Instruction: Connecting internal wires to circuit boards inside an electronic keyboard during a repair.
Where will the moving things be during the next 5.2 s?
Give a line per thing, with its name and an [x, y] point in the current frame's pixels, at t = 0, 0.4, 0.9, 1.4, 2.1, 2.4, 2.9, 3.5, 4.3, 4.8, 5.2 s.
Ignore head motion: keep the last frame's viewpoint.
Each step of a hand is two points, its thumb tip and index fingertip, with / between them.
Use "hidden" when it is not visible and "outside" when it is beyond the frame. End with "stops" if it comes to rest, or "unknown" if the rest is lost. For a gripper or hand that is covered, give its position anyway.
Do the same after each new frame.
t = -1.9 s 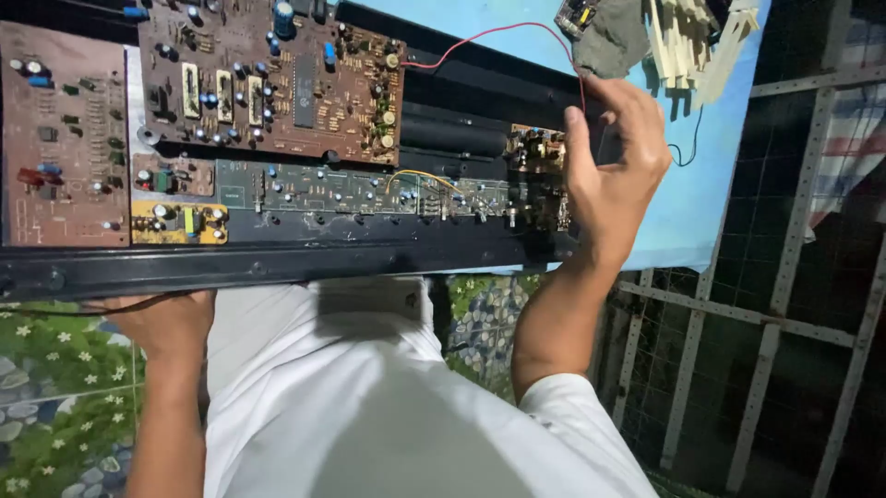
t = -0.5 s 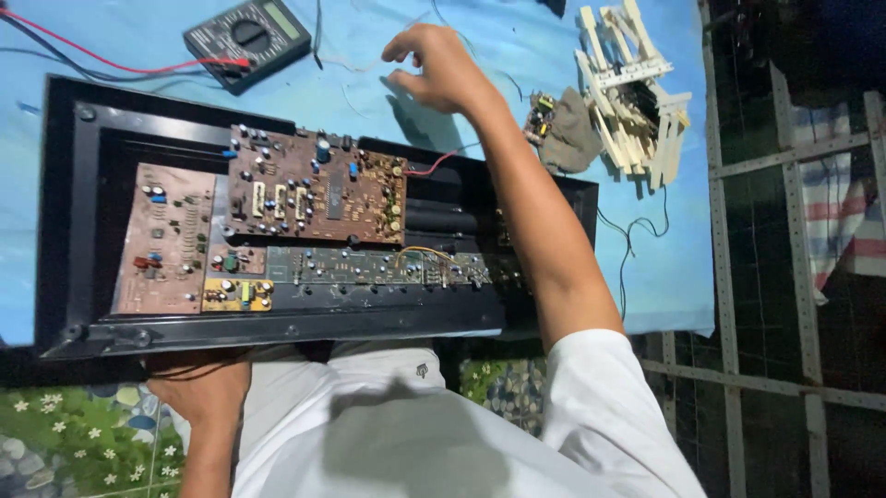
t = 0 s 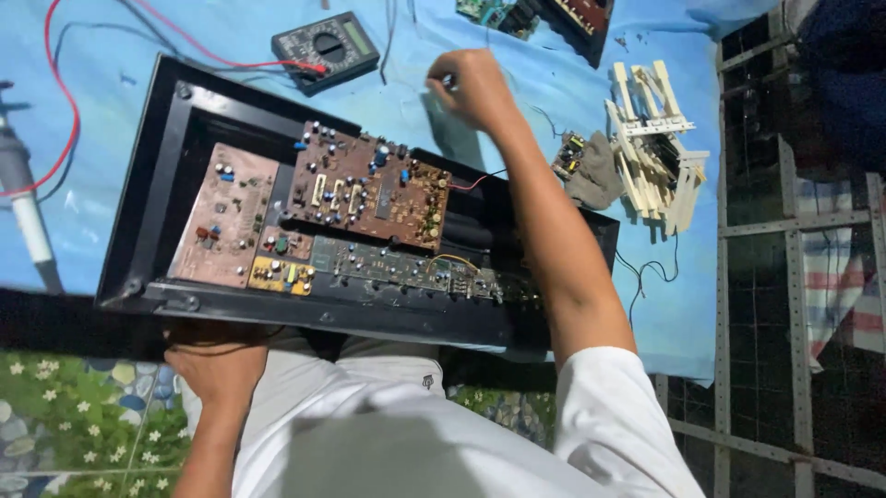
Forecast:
short yellow wire: [413, 86] [505, 81] [359, 405] [354, 413] [358, 434] [365, 445] [420, 403] [371, 444] [384, 434] [384, 424] [360, 439]
left hand: [256, 317]/[218, 314] [249, 338]/[222, 339] [326, 420]/[308, 397] [351, 426]/[351, 412] [347, 449]/[331, 460] [346, 484]/outside [306, 470]/[301, 477] [318, 485]/[324, 475] [334, 456]/[326, 445] [323, 472]/[327, 467] [340, 470]/[338, 482]
right hand: [436, 81]/[431, 76] [515, 101]/[517, 94] [372, 406]/[364, 400] [363, 418]/[354, 411] [368, 434]/[364, 427] [390, 430]/[385, 425] [426, 402]/[423, 401] [390, 436]/[391, 433] [406, 433]/[404, 424] [407, 422]/[408, 416] [372, 452]/[366, 440]

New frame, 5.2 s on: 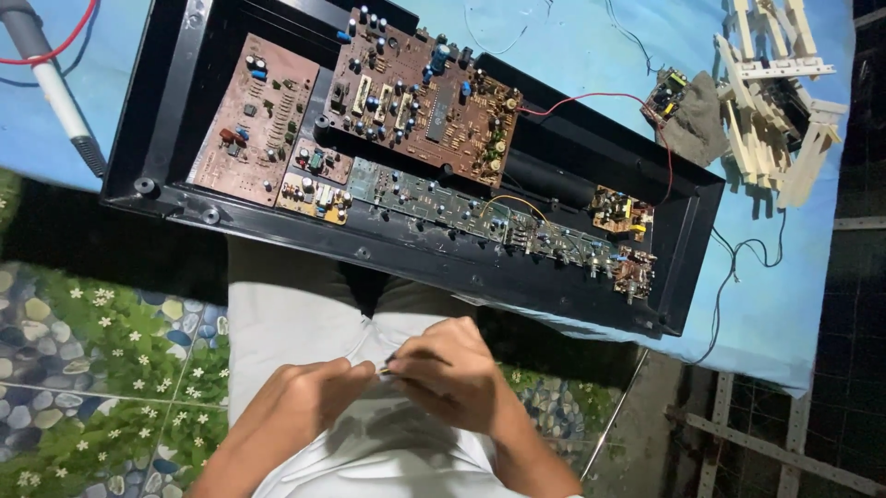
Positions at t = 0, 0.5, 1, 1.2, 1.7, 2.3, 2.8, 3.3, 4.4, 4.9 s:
short yellow wire: [383, 369] [391, 360] [401, 322] [412, 345] [422, 357] [406, 363] [414, 368] [459, 337] [409, 361] [404, 368]
left hand: [362, 395]/[360, 406] [354, 388]/[356, 376] [385, 387]/[395, 332] [387, 374]/[392, 370] [365, 399]/[368, 388] [364, 373]/[355, 370] [364, 385]/[362, 374] [328, 374]/[333, 359] [332, 388]/[332, 371] [345, 398]/[341, 384]
right hand: [394, 383]/[389, 371] [417, 365]/[405, 361] [412, 334]/[413, 322] [422, 327]/[431, 308] [436, 349]/[423, 328] [404, 381]/[405, 358] [423, 370]/[419, 365] [471, 349]/[464, 339] [425, 359]/[425, 357] [426, 367]/[425, 354]

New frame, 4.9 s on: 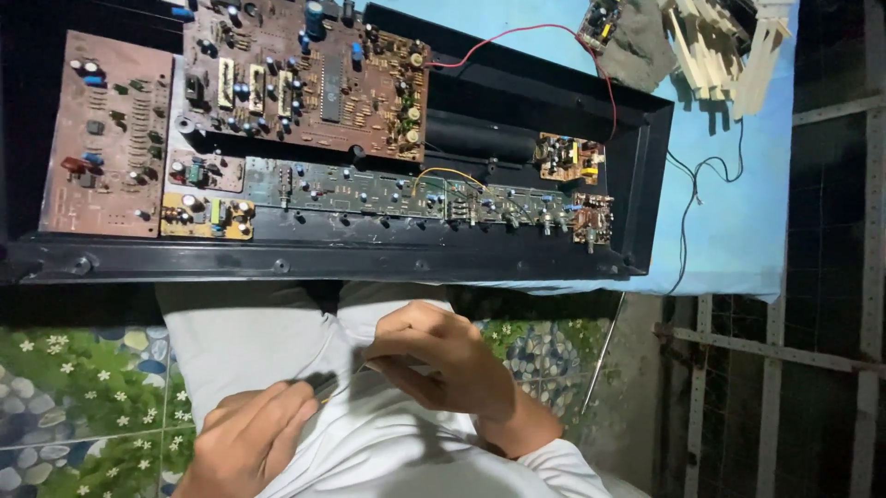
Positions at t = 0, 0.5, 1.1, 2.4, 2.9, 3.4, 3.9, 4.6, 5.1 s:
short yellow wire: [360, 367] [537, 250] [503, 136] [467, 106] [461, 117] [465, 117] [468, 112] [458, 119] [465, 138]
left hand: [311, 405]/[302, 393] [294, 396]/[289, 389] [358, 353]/[358, 333] [375, 191]/[369, 186] [371, 200]/[367, 215] [370, 203]/[366, 218] [371, 199]/[369, 219] [373, 200]/[370, 220] [391, 183]/[373, 125]
right hand: [377, 364]/[368, 355] [550, 254]/[555, 247] [524, 139]/[526, 133] [488, 110]/[488, 104] [480, 120]/[480, 113] [486, 121]/[487, 114] [488, 118]/[489, 111] [473, 124]/[471, 113] [484, 138]/[485, 128]

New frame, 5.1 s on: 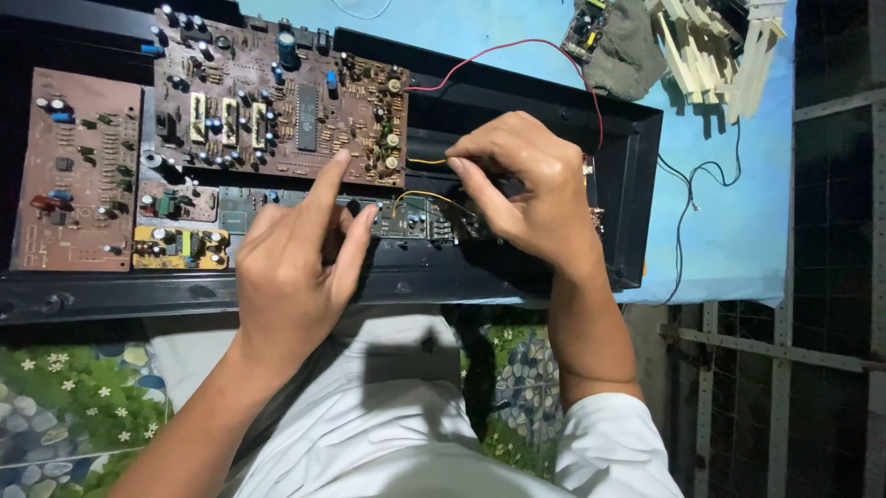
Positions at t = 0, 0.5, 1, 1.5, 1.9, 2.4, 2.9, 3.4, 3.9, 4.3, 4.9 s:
short yellow wire: [438, 162] [440, 191] [428, 209] [442, 209] [431, 221] [422, 229] [440, 195] [434, 210] [437, 223] [427, 227] [424, 235]
left hand: [362, 208]/[338, 152] [401, 208]/[406, 185] [404, 215]/[412, 202] [346, 206]/[359, 188] [402, 231]/[404, 212] [392, 228]/[406, 214] [365, 217]/[381, 202] [403, 225]/[406, 200] [400, 235]/[426, 211] [403, 236]/[419, 217] [408, 250]/[420, 230]
right hand: [458, 162]/[457, 153] [458, 189]/[459, 184] [442, 209]/[437, 207] [459, 206]/[452, 204] [445, 219]/[440, 217] [437, 221]/[432, 222] [458, 193]/[453, 194] [447, 208]/[442, 212] [448, 219]/[446, 222] [445, 231]/[436, 222] [442, 234]/[432, 236]

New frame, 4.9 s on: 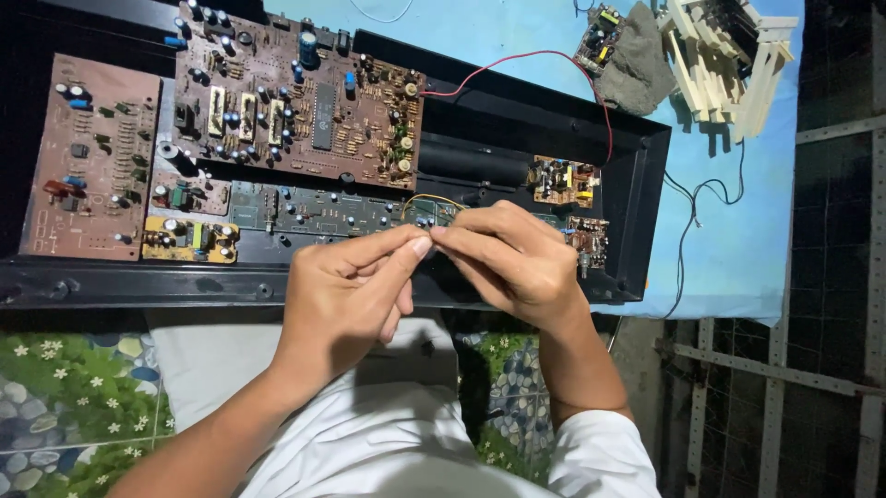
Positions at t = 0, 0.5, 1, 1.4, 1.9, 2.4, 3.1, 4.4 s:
short yellow wire: [431, 237] [424, 162] [421, 156] [421, 153] [422, 151] [422, 152] [420, 154] [421, 159]
left hand: [414, 251]/[426, 232] [360, 212]/[360, 167] [358, 189]/[357, 148] [359, 186]/[348, 153] [360, 160]/[344, 120] [336, 146]/[343, 66] [321, 161]/[341, 69] [341, 155]/[363, 105]
right hand: [448, 236]/[439, 238] [436, 167]/[437, 159] [432, 161]/[430, 153] [429, 159]/[428, 149] [432, 161]/[432, 147] [430, 162]/[428, 147] [429, 163]/[426, 148] [428, 163]/[431, 157]

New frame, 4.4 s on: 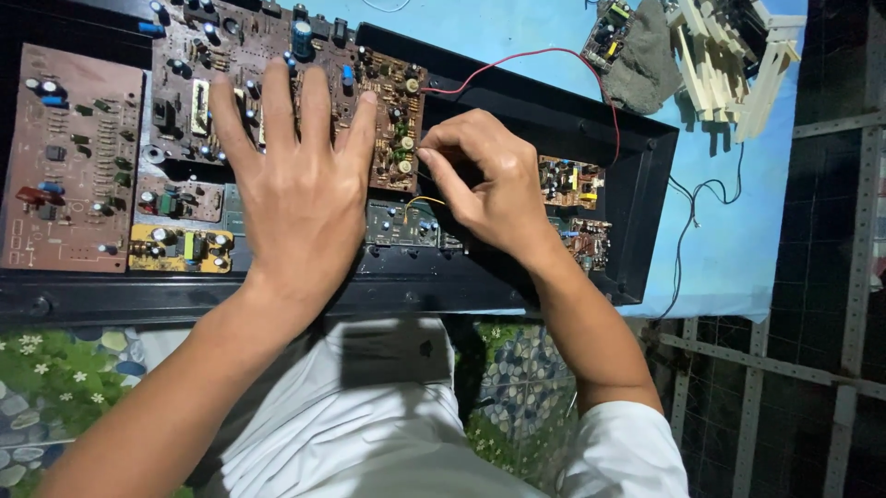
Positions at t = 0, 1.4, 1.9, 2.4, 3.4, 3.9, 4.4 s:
short yellow wire: [419, 149] [471, 155] [471, 164] [470, 160] [466, 166] [476, 156] [468, 164]
left hand: [335, 143]/[360, 91] [344, 132]/[361, 84] [327, 132]/[342, 96] [359, 175]/[393, 131] [345, 189]/[392, 142] [361, 180]/[398, 144] [363, 183]/[392, 147]
right hand: [427, 153]/[430, 147] [494, 196]/[492, 189] [496, 195]/[500, 194] [493, 192]/[497, 191] [493, 180]/[494, 187] [499, 166]/[499, 171] [507, 188]/[495, 178]

